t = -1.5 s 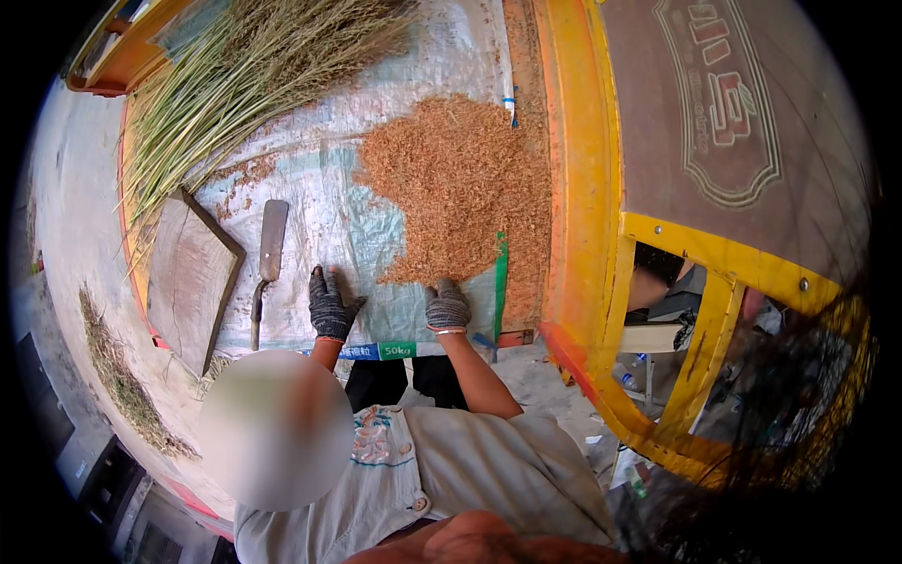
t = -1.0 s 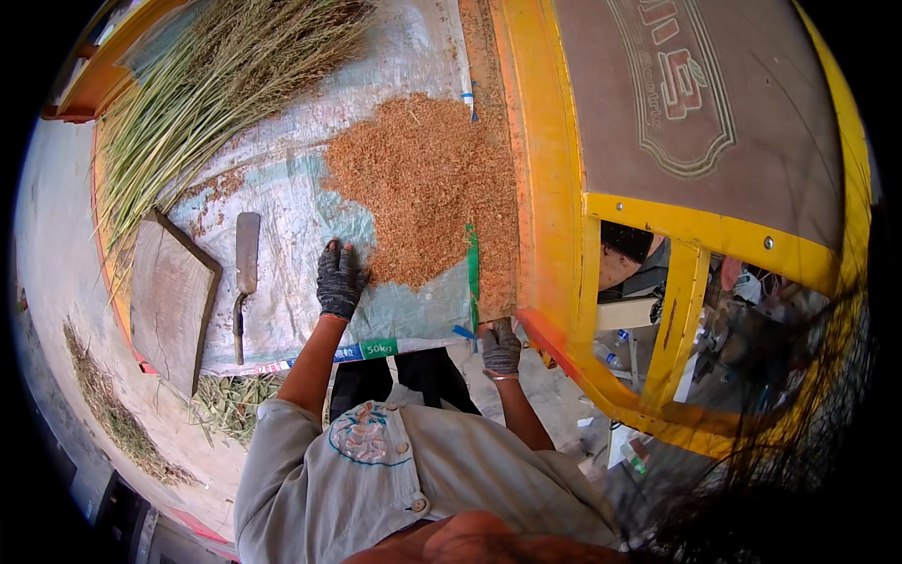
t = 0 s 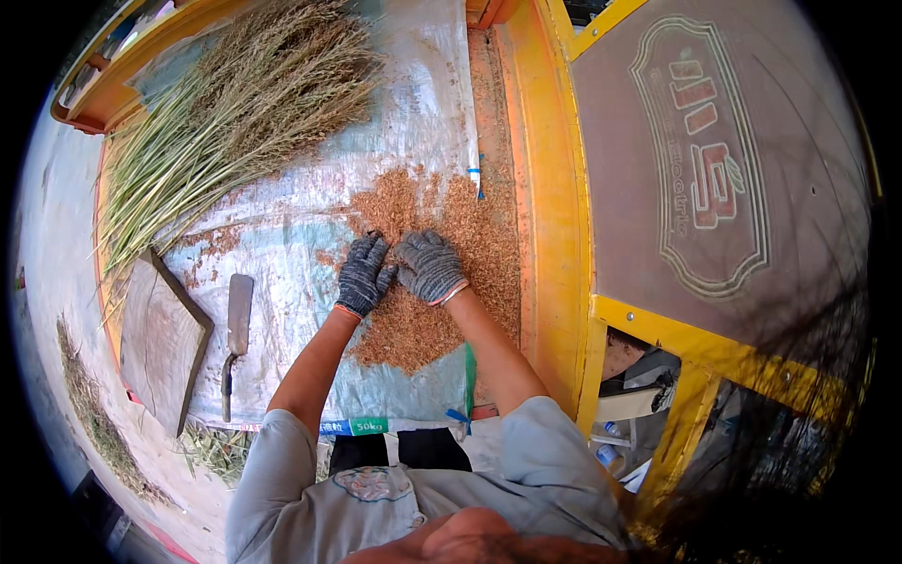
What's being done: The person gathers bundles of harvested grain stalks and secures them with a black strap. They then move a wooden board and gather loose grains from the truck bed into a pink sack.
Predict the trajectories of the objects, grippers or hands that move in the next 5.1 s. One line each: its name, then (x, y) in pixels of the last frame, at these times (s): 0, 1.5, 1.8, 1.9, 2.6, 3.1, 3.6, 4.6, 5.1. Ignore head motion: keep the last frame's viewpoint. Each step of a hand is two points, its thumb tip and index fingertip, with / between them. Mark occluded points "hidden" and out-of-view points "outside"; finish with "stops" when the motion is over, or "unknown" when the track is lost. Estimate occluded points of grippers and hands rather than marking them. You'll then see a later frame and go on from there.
pile of loose reddish grains: (420, 268) (423, 275) (422, 277) (424, 277) (425, 303) stops
left hand: (392, 269)/(385, 241) (370, 380)/(365, 371) (375, 381)/(370, 371) (377, 380)/(371, 370) (355, 399)/(354, 389) (328, 373)/(326, 355) (398, 357)/(403, 338) (506, 499)/(504, 494) (525, 528)/(527, 522)
right hand: (399, 272)/(400, 248) (487, 321)/(486, 320) (480, 307)/(477, 320) (479, 317)/(476, 325) (485, 327)/(483, 328) (473, 475)/(475, 473) (398, 529)/(392, 529) (359, 528)/(354, 524) outside

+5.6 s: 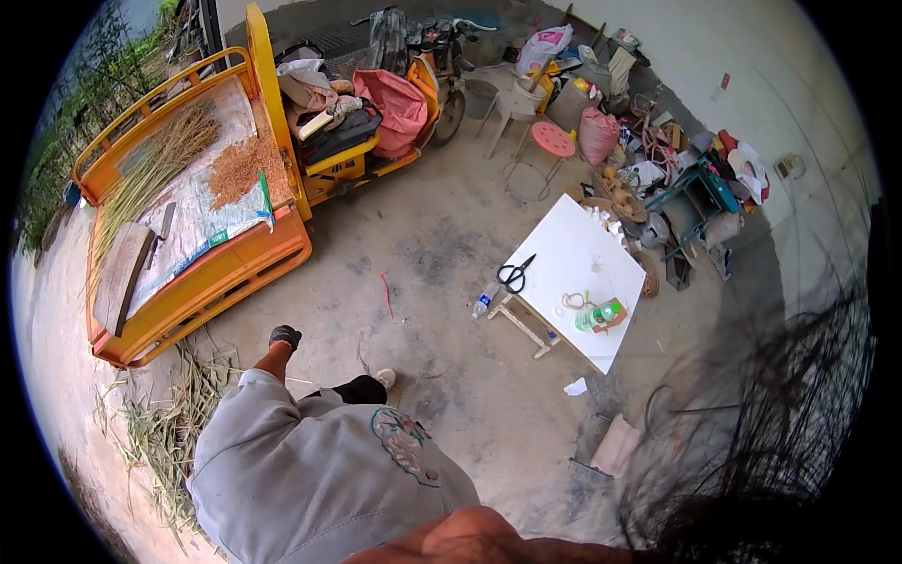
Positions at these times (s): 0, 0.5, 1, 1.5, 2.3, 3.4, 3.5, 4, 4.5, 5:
pink woven sack: (393, 110) (393, 110) (393, 110) (392, 111) (429, 155) (216, 237) (203, 233) (158, 161) (174, 175) (176, 185)
left hand: (300, 340)/(296, 341) (303, 406)/(304, 410) (274, 329)/(272, 333) (305, 271)/(303, 282) (343, 239)/(339, 248) (176, 289)/(183, 284) (151, 276)/(157, 272) (93, 194)/(101, 194) (133, 190)/(123, 194) (183, 176)/(182, 157)
right hand: (504, 474)/(498, 474) (462, 312)/(462, 317) (432, 239)/(435, 240) (397, 138)/(398, 124) (428, 187)/(427, 186) (253, 234)/(242, 216) (247, 225)/(239, 206) (193, 161)/(195, 149) (192, 211)/(190, 199) (188, 228)/(190, 232)

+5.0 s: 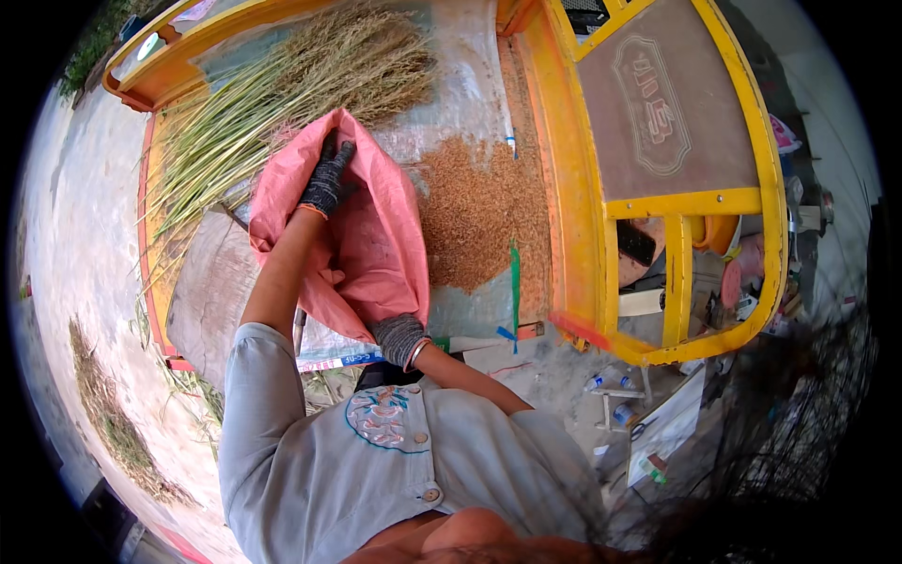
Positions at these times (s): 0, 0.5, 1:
pink woven sack: (345, 230) (380, 232) (397, 202)
left hand: (348, 178)/(351, 140) (377, 231)/(382, 193) (468, 218)/(459, 196)
right hand: (378, 335)/(375, 328) (391, 342)/(390, 303) (405, 303)/(407, 279)

